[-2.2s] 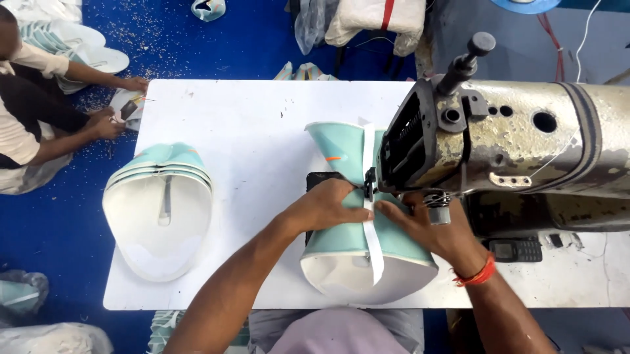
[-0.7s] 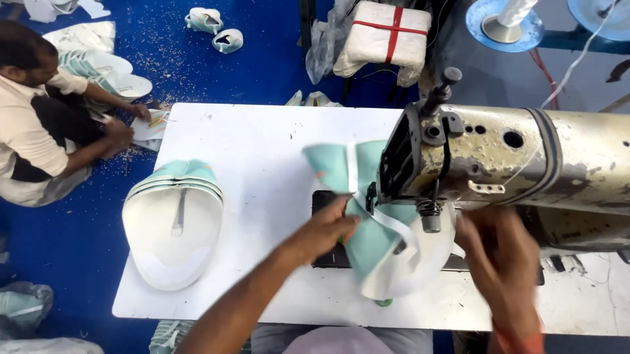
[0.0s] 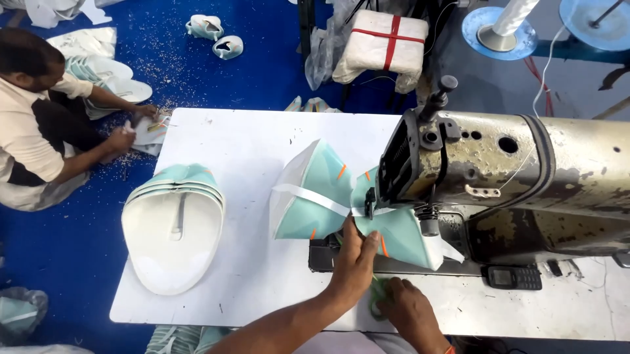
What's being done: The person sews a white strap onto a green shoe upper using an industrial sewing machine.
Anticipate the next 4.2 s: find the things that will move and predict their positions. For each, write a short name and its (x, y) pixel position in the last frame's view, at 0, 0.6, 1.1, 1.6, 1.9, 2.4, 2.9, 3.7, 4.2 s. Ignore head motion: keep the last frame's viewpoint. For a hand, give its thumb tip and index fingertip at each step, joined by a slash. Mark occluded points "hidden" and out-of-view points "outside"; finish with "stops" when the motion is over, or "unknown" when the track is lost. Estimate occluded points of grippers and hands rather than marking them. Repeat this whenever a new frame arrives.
green shoe upper: (313, 192) (323, 181) (306, 208) (314, 112) (282, 91) (231, 58) (184, 27) stops
green shoe upper: (399, 231) (397, 228) (397, 228) (397, 228) (378, 201) (354, 189) (343, 172) (351, 179) (351, 179)
green-handled scissors: (376, 290) (379, 291) (359, 263) (365, 270) stops
white strap: (404, 214) (445, 248) (445, 248) (445, 248) (366, 215) (371, 208) (370, 174) stops
white strap: hidden hidden hidden hidden hidden hidden hidden (373, 276) (349, 284)
left hand: (375, 234)/(368, 213) (330, 211)/(317, 185) (303, 217)/(296, 214) (354, 176)/(343, 188) (362, 200)/(359, 214) (357, 223)/(361, 236) (357, 205)/(362, 220) (367, 258)/(377, 261) (346, 276)/(343, 263)
right hand: (383, 304)/(391, 287) (378, 327)/(389, 324) (348, 299)/(355, 303) (395, 288)/(421, 274) (437, 232)/(466, 209) (406, 253)/(376, 228) (415, 237)/(409, 217) (376, 291)/(374, 291) (363, 299)/(371, 287)

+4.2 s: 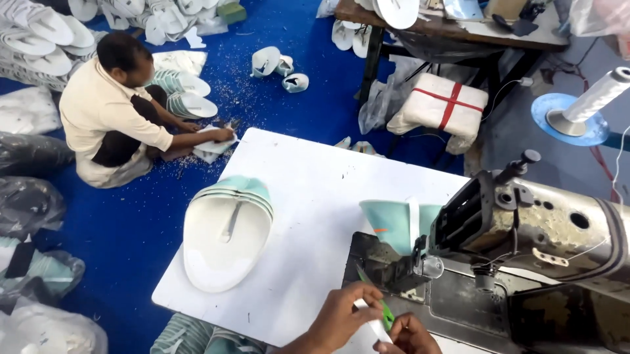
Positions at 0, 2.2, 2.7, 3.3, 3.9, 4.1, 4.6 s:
green shoe upper: (227, 239) (404, 316) (398, 319) (399, 321) (405, 332) (414, 336) (416, 317)
white strap: (374, 323) hidden (476, 329) (405, 334) (410, 340) (408, 340) (411, 310)
left hand: (378, 312)/(376, 299) (392, 315)/(400, 307) (402, 305)/(387, 277) (400, 296)/(397, 286) (407, 300)/(398, 293) (412, 297)/(406, 290) (414, 275)/(405, 275)

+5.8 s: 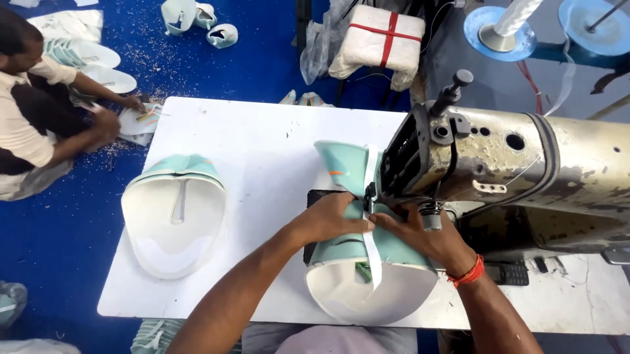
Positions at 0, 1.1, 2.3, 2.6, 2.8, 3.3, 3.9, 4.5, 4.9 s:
green shoe upper: (346, 165) (346, 165) (318, 177) (311, 186) (307, 190) (306, 188) (292, 209) (311, 114) hidden
green shoe upper: (372, 262) (375, 244) (395, 230) (398, 228) (395, 226) (392, 223) (392, 223) (392, 223) (368, 192)
green-handled scissors: (363, 270) (363, 270) (363, 270) (368, 267) (369, 271) (366, 276) (356, 264) (344, 275) (344, 275)
white strap: (371, 165) (371, 165) (325, 180) (321, 189) (318, 193) (321, 191) (310, 210) (336, 118) hidden
white strap: (372, 248) (376, 232) (384, 208) (388, 205) (384, 206) (387, 206) (387, 206) (387, 206) (364, 215)
left hand: (370, 226)/(362, 208) (372, 220)/(364, 185) (365, 230)/(369, 210) (370, 231)/(371, 213) (374, 231)/(367, 205) (353, 232)/(352, 219) (295, 212)/(284, 205) (341, 176)/(331, 182) (355, 208)/(354, 221)
right hand: (379, 221)/(382, 208) (405, 207)/(399, 199) (440, 308)/(436, 300) (371, 297)/(377, 280) (377, 296)/(382, 272) (375, 309)/(385, 304) (346, 303)/(354, 303) (401, 284)/(423, 275) (436, 223)/(453, 202)

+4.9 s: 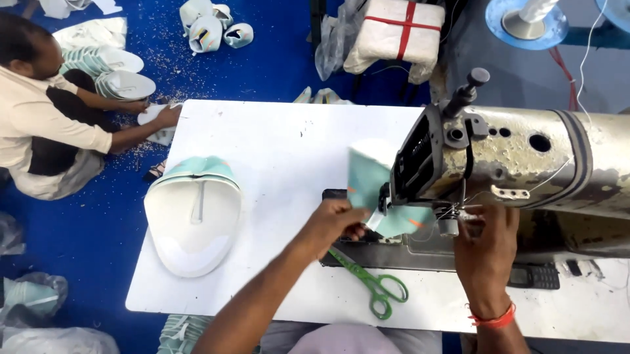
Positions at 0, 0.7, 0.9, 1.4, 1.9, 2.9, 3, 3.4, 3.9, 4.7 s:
green shoe upper: (382, 192) (352, 186) (352, 179) (363, 176) stops
white strap: (377, 216) (379, 188) (380, 179) (381, 170) stops
white strap: hidden hidden hidden hidden hidden outside outside outside (290, 201) (356, 262)
left hand: (367, 209)/(367, 222) (366, 212)/(372, 224) (368, 204)/(374, 219) (340, 241)/(332, 249) (311, 250)/(308, 254) (313, 245)/(310, 250) (313, 245)/(310, 250) (314, 249)/(310, 256) (309, 206)/(278, 197) (345, 263)/(345, 246)
right hand: (454, 225)/(472, 203) (415, 246)/(387, 219) (406, 241)/(393, 221) (367, 290)/(366, 277) (371, 283)/(370, 273) (370, 284)/(371, 273) (370, 284)/(371, 274) (368, 285)/(369, 273) (369, 290)/(370, 276) (377, 292)/(383, 272)

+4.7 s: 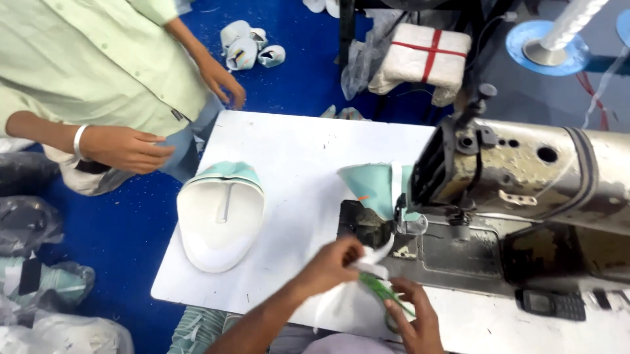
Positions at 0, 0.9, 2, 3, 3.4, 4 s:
green shoe upper: (222, 220) (219, 215) (289, 256) (396, 299) (399, 313) (388, 290)
white strap: (369, 267) (470, 257) (470, 257) (470, 257) (470, 257) (469, 269)
left hand: (358, 270)/(359, 253) (271, 196)/(277, 180) (252, 246)/(253, 209) (394, 261)/(387, 261) (406, 270)/(396, 273) (388, 262)/(373, 255)
right hand: (389, 302)/(396, 282) (524, 288)/(526, 300) (375, 279)/(377, 264) (431, 343)/(431, 284) (423, 273)/(427, 287) (464, 292)/(472, 262)

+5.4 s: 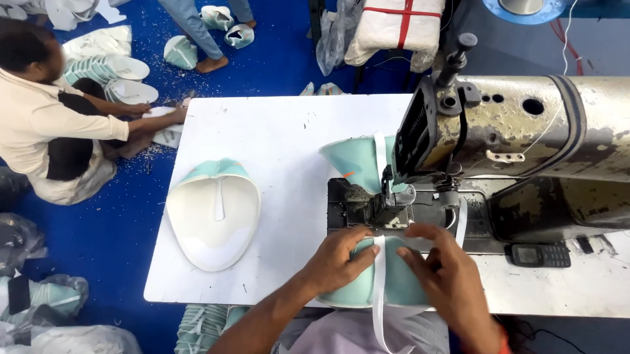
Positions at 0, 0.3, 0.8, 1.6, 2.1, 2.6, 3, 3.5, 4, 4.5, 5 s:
green shoe upper: (359, 162) (359, 162) (359, 162) (359, 162) (359, 162) (359, 162) (359, 162) (358, 151) (336, 164) (332, 168) (314, 182)
green shoe upper: (379, 277) (385, 275) (386, 248) (382, 247) (388, 251) (396, 241) (392, 240) (410, 240) (413, 220) stops
green-handled scissors: (373, 259) (373, 259) (373, 259) (373, 259) (373, 259) hidden hidden hidden (393, 273) (387, 288) (384, 283)
white strap: (380, 155) (380, 155) (380, 155) (380, 155) (380, 155) (380, 155) (380, 155) (372, 155) (340, 181) (338, 190) (354, 198)
white strap: (379, 290) (379, 286) (382, 247) (379, 245) (384, 241) (389, 233) (385, 230) (403, 222) (411, 198) stops
left hand: (376, 249)/(373, 243) (380, 246)/(375, 243) (380, 206)/(379, 210) (381, 209)/(383, 196) (382, 211)/(385, 193) (383, 210)/(380, 182) (382, 211)/(379, 182) (373, 205)/(381, 190) (387, 223)/(386, 204) (390, 221)/(386, 208) (372, 223)/(368, 208)
right hand: (403, 257)/(412, 234) (395, 254)/(401, 228) (392, 211)/(409, 201) (395, 210)/(401, 203) (406, 201)/(414, 204) (421, 194)/(416, 181) (426, 198)/(416, 189) (462, 214)/(463, 206) (397, 285)/(399, 263) (389, 304)/(399, 293) (390, 306)/(403, 301)

